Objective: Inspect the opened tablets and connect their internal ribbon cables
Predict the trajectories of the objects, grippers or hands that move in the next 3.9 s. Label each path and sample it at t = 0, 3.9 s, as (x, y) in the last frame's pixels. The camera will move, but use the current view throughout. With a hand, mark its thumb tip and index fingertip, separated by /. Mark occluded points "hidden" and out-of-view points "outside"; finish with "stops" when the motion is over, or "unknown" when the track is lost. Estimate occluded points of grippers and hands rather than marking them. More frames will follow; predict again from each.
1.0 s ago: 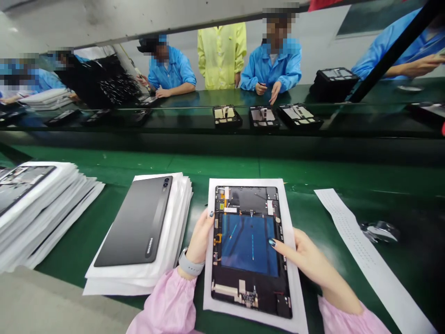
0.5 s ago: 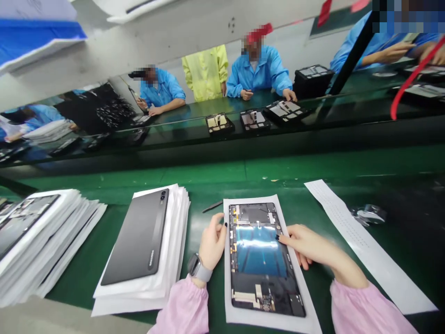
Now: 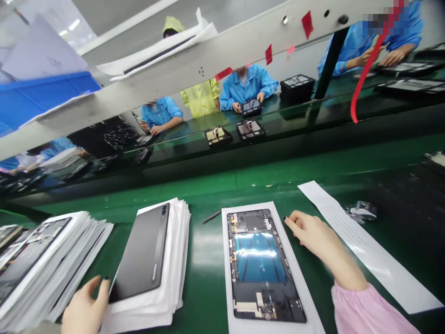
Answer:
black Positivo tablet with exposed internals: (142, 251) (240, 189)
white protective sheet: (143, 257) (238, 197)
right hand: (286, 219)/(293, 230) (265, 183)/(270, 162)

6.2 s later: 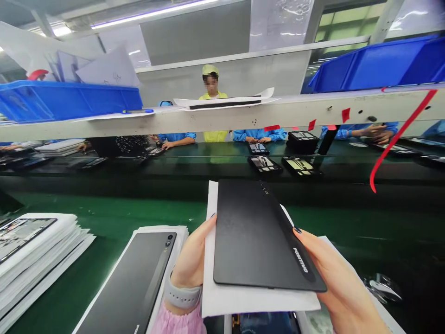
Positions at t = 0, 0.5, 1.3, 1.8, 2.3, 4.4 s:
black Positivo tablet with exposed internals: (259, 237) (261, 243) (250, 229) (251, 236) (260, 243) (242, 294)
white protective sheet: (256, 249) (257, 252) (250, 240) (250, 246) (245, 236) (251, 283)
left hand: (219, 218)/(237, 218) (221, 221)/(235, 220) (216, 224)/(226, 223) (218, 225)/(228, 219) (252, 242)/(262, 231) (209, 257)/(207, 247)
right hand: (290, 229)/(280, 228) (294, 231)/(283, 232) (303, 251)/(304, 259) unknown

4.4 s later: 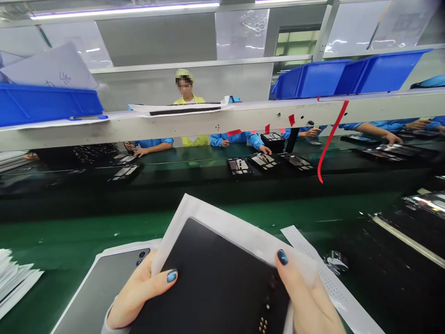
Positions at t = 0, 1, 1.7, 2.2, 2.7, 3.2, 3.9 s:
black Positivo tablet with exposed internals: (212, 297) (208, 240) (205, 224) (241, 205) (193, 239) (209, 245) (209, 246)
white protective sheet: (221, 283) (213, 246) (196, 253) (200, 255) (190, 253) (203, 260) (205, 255)
left hand: (176, 267)/(178, 256) (173, 218)/(182, 216) (163, 215)/(179, 206) (166, 216)/(185, 209) (161, 215)/(179, 204) (165, 219)/(186, 210) (165, 225)/(183, 219)

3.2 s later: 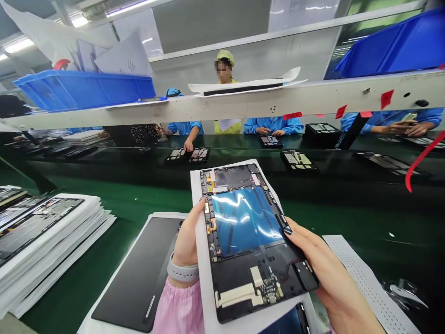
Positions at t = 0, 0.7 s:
right hand: (284, 227)/(275, 218) (289, 232)/(286, 211)

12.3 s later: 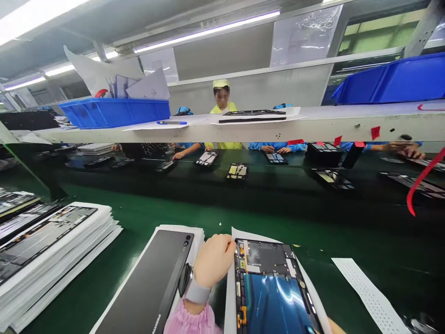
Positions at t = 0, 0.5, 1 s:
black Positivo tablet with exposed internals: (273, 299) (279, 321) (280, 333)
white protective sheet: (273, 297) (279, 321) (280, 333)
left hand: (230, 242)/(227, 255) (239, 261)/(241, 272) (239, 264)/(241, 275)

